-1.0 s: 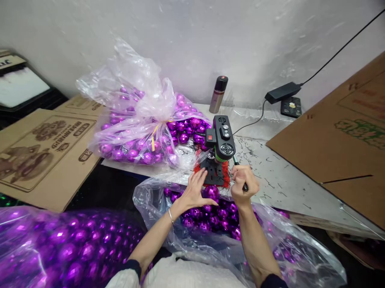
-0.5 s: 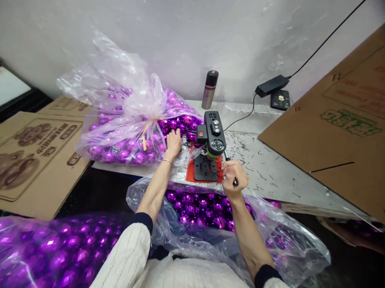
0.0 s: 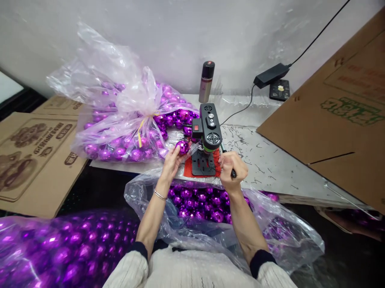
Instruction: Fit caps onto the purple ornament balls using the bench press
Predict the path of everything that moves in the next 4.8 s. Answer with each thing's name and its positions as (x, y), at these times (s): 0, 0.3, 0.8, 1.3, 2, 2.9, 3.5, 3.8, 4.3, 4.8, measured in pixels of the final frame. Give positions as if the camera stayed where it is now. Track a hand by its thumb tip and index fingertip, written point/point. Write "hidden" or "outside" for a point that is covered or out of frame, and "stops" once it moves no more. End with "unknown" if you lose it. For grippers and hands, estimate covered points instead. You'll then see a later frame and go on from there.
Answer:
black press lever handle: (232, 171) (232, 171) (232, 172) (225, 175) (234, 171) (230, 174) (233, 170) (233, 171) (230, 174) (225, 176)
purple ornament ball: (182, 147) (198, 159) (204, 158) (204, 159) (204, 163) hidden hidden hidden hidden hidden
purple ornament ball: hidden hidden hidden hidden hidden (190, 142) (198, 158) (203, 158) stops
left hand: (180, 144)/(181, 144) (201, 160)/(195, 153) (209, 163)/(202, 152) (209, 164)/(202, 152) (208, 172)/(202, 158) (195, 146)/(189, 137) (202, 162)/(194, 153) (207, 163)/(199, 152) (207, 166)/(202, 153) (207, 167)/(202, 154)
right hand: (225, 158)/(220, 169) (225, 158)/(218, 168) (223, 160)/(217, 168) (222, 170)/(216, 174) (227, 159)/(219, 168) (225, 161)/(218, 171) (226, 156)/(220, 167) (226, 158)/(219, 168) (223, 163)/(217, 171) (221, 172)/(214, 175)

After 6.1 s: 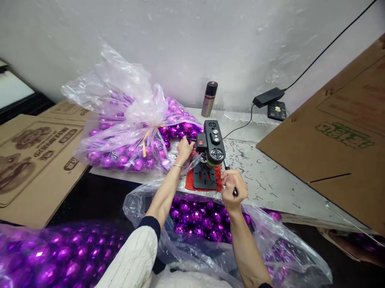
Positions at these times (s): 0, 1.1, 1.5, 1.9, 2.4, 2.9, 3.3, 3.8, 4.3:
black press lever handle: (234, 190) (235, 188) (232, 190) (228, 190) (228, 191) (239, 183) (235, 188) (233, 190) (236, 187)
left hand: (195, 140)/(191, 138) (209, 179)/(203, 166) unknown
right hand: (228, 176)/(221, 187) (228, 175)/(221, 183) (226, 178)/(220, 186) (226, 185)/(218, 188) (225, 184)/(217, 188) (231, 170)/(224, 182) (229, 175)/(222, 185) (228, 178)/(221, 187) (229, 174)/(222, 184)

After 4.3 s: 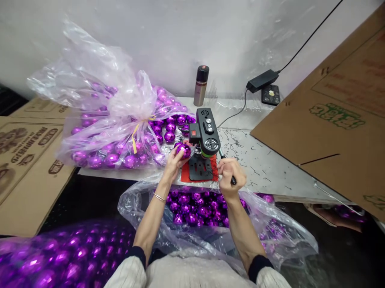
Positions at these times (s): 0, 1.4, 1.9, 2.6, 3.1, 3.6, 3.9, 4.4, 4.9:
black press lever handle: (232, 178) (224, 182) (221, 183) (228, 180) (231, 179) (235, 174) (234, 176) (233, 176) (225, 181)
purple ornament ball: (183, 150) (201, 164) (202, 165) hidden hidden hidden hidden hidden hidden
purple ornament ball: hidden (169, 148) (169, 148) (176, 150) (180, 151) (190, 163) (196, 161) (202, 162) (201, 163)
left hand: (183, 149)/(184, 145) (206, 170)/(199, 157) (206, 169)/(199, 157) (175, 149)/(171, 140) (186, 156)/(179, 144) (192, 163)/(188, 156) (198, 165)/(192, 156) (206, 169)/(198, 156) (207, 169)/(199, 157)
right hand: (225, 165)/(218, 176) (221, 175)/(214, 180) (220, 176)/(212, 180) (223, 169)/(216, 179) (224, 165)/(218, 176) (227, 160)/(219, 171) (227, 161)/(220, 173) (226, 162)/(218, 174) (222, 175)/(214, 180)

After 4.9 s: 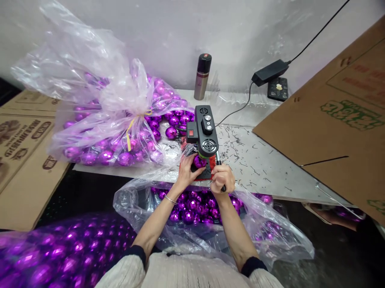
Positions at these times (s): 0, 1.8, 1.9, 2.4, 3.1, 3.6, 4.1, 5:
black press lever handle: (222, 183) (227, 182) (228, 181) (232, 178) (228, 183) (222, 183) (217, 183) (225, 182)
purple ornament ball: (171, 134) (172, 135) (173, 137) (196, 159) (200, 161) (200, 162) (200, 163) hidden
left hand: (205, 167)/(198, 154) (174, 130)/(170, 129) (175, 136)/(172, 133) (200, 165)/(193, 153) (204, 168)/(197, 154) (204, 169)/(197, 154) (203, 168)/(197, 154) (185, 127)/(182, 126)
right hand: (219, 177)/(211, 181) (221, 169)/(214, 179) (222, 168)/(215, 178) (226, 163)/(217, 173) (221, 170)/(214, 178) (219, 179)/(210, 180) (217, 179)/(209, 181) (219, 171)/(213, 179)

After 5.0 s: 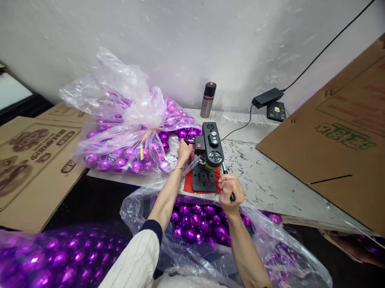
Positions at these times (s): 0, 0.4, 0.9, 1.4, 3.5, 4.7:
purple ornament ball: hidden (186, 153) (201, 171) (205, 173) hidden hidden
purple ornament ball: hidden (185, 140) (185, 140) (185, 140) hidden (190, 179)
left hand: (192, 140)/(189, 139) (185, 149)/(186, 147) (207, 178)/(199, 165) (210, 180)/(202, 166) unknown

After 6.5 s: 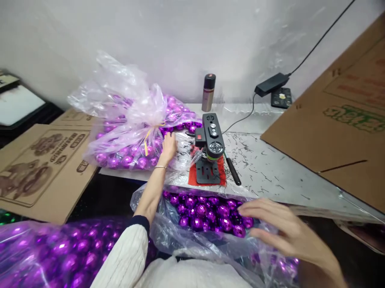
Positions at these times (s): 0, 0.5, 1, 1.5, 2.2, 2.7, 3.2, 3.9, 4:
black press lever handle: (233, 171) (233, 171) (233, 171) (233, 171) (233, 171) (235, 174) (231, 183) stops
purple ornament ball: hidden hidden (191, 170) (199, 178) (209, 167) stops
purple ornament ball: hidden hidden (185, 158) (179, 152) stops
left hand: (175, 142)/(175, 135) (172, 138)/(168, 129) (187, 168)/(190, 168) (197, 177)/(198, 177) (214, 173)/(206, 162) stops

